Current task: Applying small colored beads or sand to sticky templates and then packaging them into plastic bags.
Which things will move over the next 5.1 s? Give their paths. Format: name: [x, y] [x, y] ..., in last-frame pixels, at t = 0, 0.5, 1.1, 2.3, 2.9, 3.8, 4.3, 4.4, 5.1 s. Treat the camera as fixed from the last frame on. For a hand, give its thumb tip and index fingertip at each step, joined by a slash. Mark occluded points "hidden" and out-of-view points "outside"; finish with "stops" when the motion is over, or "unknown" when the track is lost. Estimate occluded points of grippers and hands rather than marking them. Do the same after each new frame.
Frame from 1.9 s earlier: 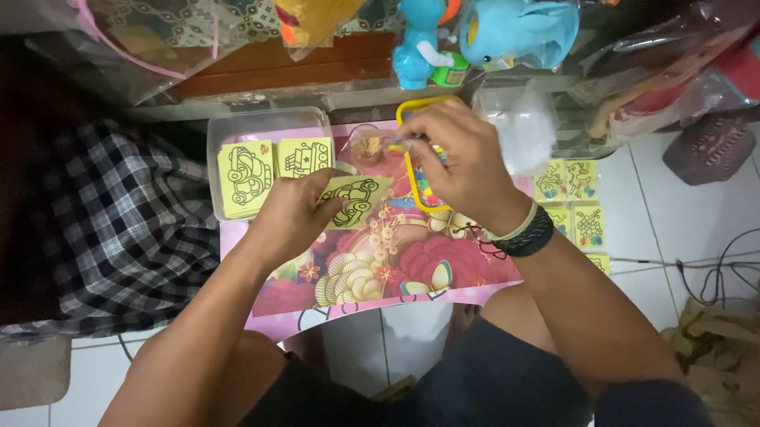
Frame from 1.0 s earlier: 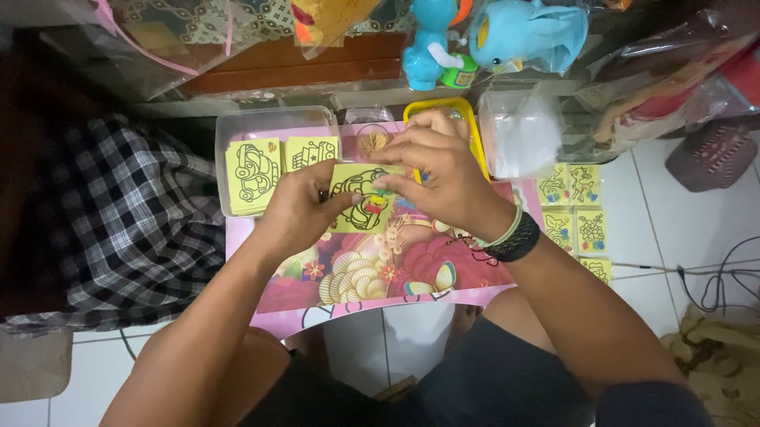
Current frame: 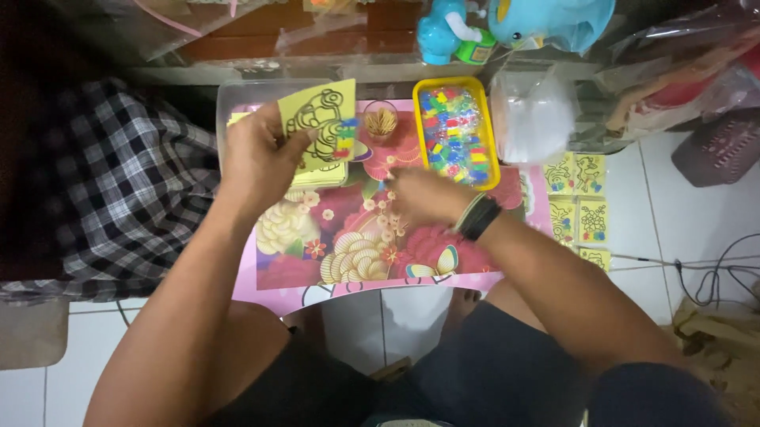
yellow car template in clear bag: [318, 123] [324, 121] [312, 103] [358, 136] [365, 152] [365, 153] [360, 165] [360, 160] [356, 151]
strip of colored sand packets: [344, 138] [349, 135] [334, 117] hidden hidden hidden [387, 176] [385, 174] [379, 167]
wooden toothpick: hidden hidden hidden [429, 80] [398, 116] hidden hidden hidden hidden
left hand: [316, 138]/[306, 134] [317, 134]/[310, 133] [300, 123]/[296, 116] [334, 154]/[329, 138] [346, 165]/[328, 164] [350, 168]/[352, 152] [347, 135]/[354, 140] [343, 133]/[351, 121] [343, 136]/[349, 110]
right hand: [385, 216]/[376, 193] [373, 201]/[384, 191] [380, 114]/[378, 110] [452, 73]/[463, 70] [405, 114]/[403, 108] [396, 110]/[389, 115] [379, 134]/[373, 140] [388, 120]/[381, 126] [395, 105]/[394, 83]

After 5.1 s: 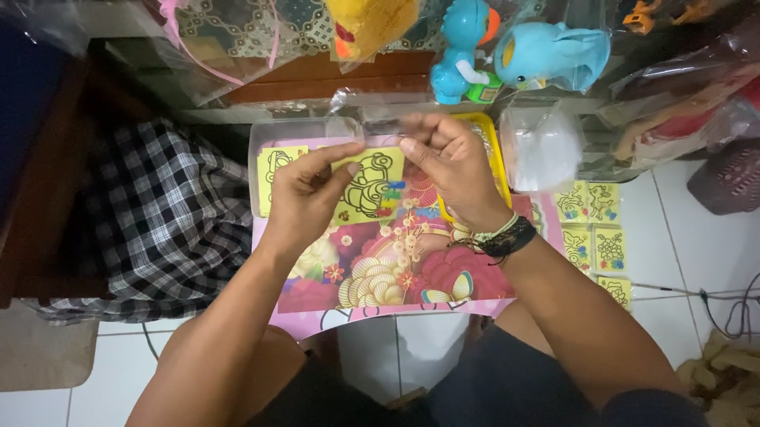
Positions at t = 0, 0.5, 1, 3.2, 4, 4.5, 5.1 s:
yellow car template in clear bag: [369, 184] [365, 183] [375, 187] [559, 261] hidden hidden hidden
strip of colored sand packets: [391, 198] [389, 192] [397, 190] [567, 272] hidden hidden hidden
clear plastic bag: hidden hidden hidden hidden hidden [538, 161] [553, 111]
left hand: [358, 171]/[364, 148] [360, 178]/[360, 147] [359, 177]/[359, 168] [275, 240]/[290, 220] [400, 216]/[411, 207] [380, 220]/[390, 212] [425, 258]/[431, 244]
right hand: [405, 143]/[404, 124] [392, 165]/[390, 143] [393, 163]/[393, 164] [540, 262]/[540, 266] [631, 137]/[630, 135] [527, 172]/[537, 172] [581, 118]/[582, 124]

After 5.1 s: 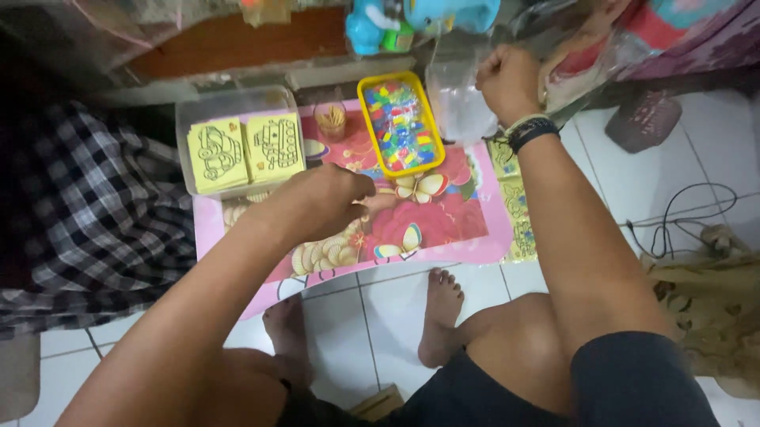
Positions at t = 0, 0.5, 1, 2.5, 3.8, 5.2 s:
clear plastic bag: [461, 69] [426, 99] [333, 138] [319, 126] hidden [282, 140]
yellow car template card: [218, 153] [218, 153] [218, 153] [218, 153] [218, 153] [325, 95]
left hand: [353, 210]/[359, 198] [384, 170]/[363, 86] [329, 150]/[342, 138] [295, 128]/[298, 97] [151, 184]/[158, 181] [284, 147]/[286, 94]
right hand: [485, 72]/[487, 77] [449, 124]/[460, 116] [352, 122]/[354, 109] [352, 147]/[349, 140] [240, 149]/[257, 118] [361, 98]/[375, 85]

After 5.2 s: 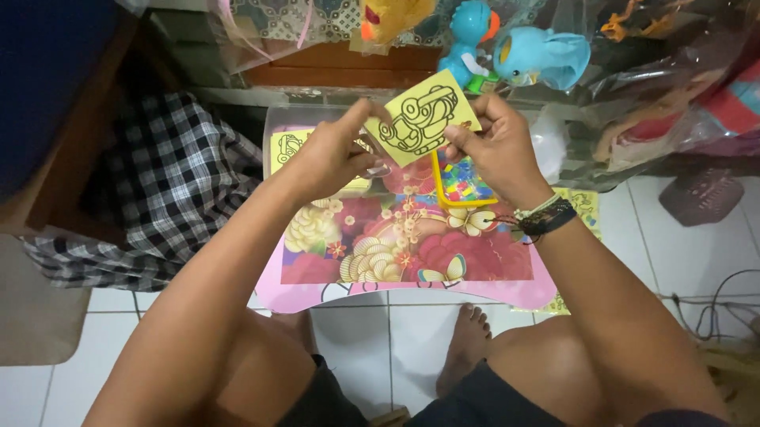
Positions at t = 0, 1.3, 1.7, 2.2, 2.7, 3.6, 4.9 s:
clear plastic bag: [373, 151] [379, 169] [388, 168] [367, 142] [367, 124] [380, 142] [389, 150]
yellow car template card: [422, 119] [377, 180] [387, 179] [362, 155] [360, 144] [375, 152] [384, 159]
left hand: [372, 157]/[388, 112] [389, 156]/[391, 116] [391, 180]/[389, 124] [354, 168]/[350, 148] [362, 158]/[351, 147] [371, 169]/[367, 147] [371, 175]/[378, 157]
right hand: [448, 126]/[463, 117] [401, 158]/[406, 149] [412, 146]/[416, 148] [474, 157]/[470, 159] [481, 169]/[478, 168] [425, 153]/[422, 154] [437, 137]/[432, 133]

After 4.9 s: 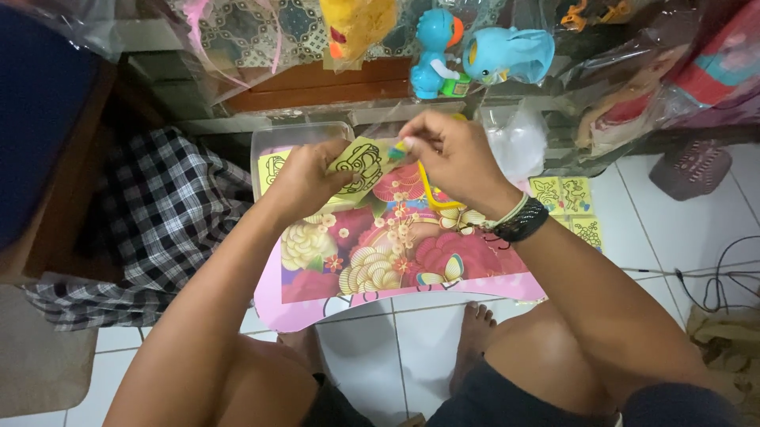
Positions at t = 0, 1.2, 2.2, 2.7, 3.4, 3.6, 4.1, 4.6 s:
clear plastic bag: [366, 158] [380, 148] [309, 84] [308, 85] [347, 96] [373, 124] [381, 147] [387, 156]
yellow car template card: [361, 167] [375, 164] [310, 99] [309, 100] [342, 115] [369, 139] [378, 155] [384, 167]
strip of colored sand packets: [395, 153] [379, 190] [318, 121] [316, 124] [342, 138] hidden hidden hidden
wooden toothpick: hidden hidden hidden hidden [441, 92] [464, 89] [431, 140] [406, 152]
left hand: [351, 184]/[356, 166] [370, 184]/[370, 169] [301, 116]/[305, 107] [303, 117]/[308, 105] [334, 130]/[334, 123] [356, 150]/[359, 144] [371, 169]/[369, 163] [372, 176]/[374, 174]
right hand: [410, 142]/[404, 138] [401, 124]/[394, 126] [380, 143]/[376, 142] [378, 140]/[385, 140] [454, 93]/[455, 91] [481, 88]/[476, 88] [440, 122]/[445, 129] [407, 149]/[417, 147]

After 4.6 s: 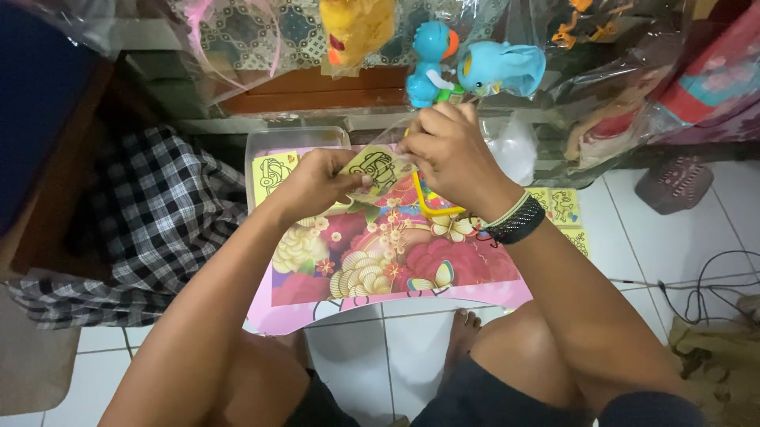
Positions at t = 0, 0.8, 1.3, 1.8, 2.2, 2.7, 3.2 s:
clear plastic bag: [380, 161] [369, 128] [370, 155] [378, 153] [368, 146] [372, 159] [368, 162]
yellow car template card: [376, 172] [369, 146] [369, 169] [377, 166] [368, 158] stops
strip of colored sand packets: hidden [372, 170] [376, 192] [383, 193] [379, 183] stops
left hand: [366, 180]/[367, 179] [360, 143]/[368, 153] [355, 126]/[367, 134] [367, 144]/[374, 121] [356, 138]/[359, 110] [357, 147]/[361, 128] [350, 148]/[352, 136]
right hand: [400, 155]/[408, 153] [403, 122]/[414, 89] [394, 129]/[390, 132] [408, 118]/[400, 126] [401, 133]/[406, 92] [398, 145]/[396, 126] [399, 152]/[399, 144]

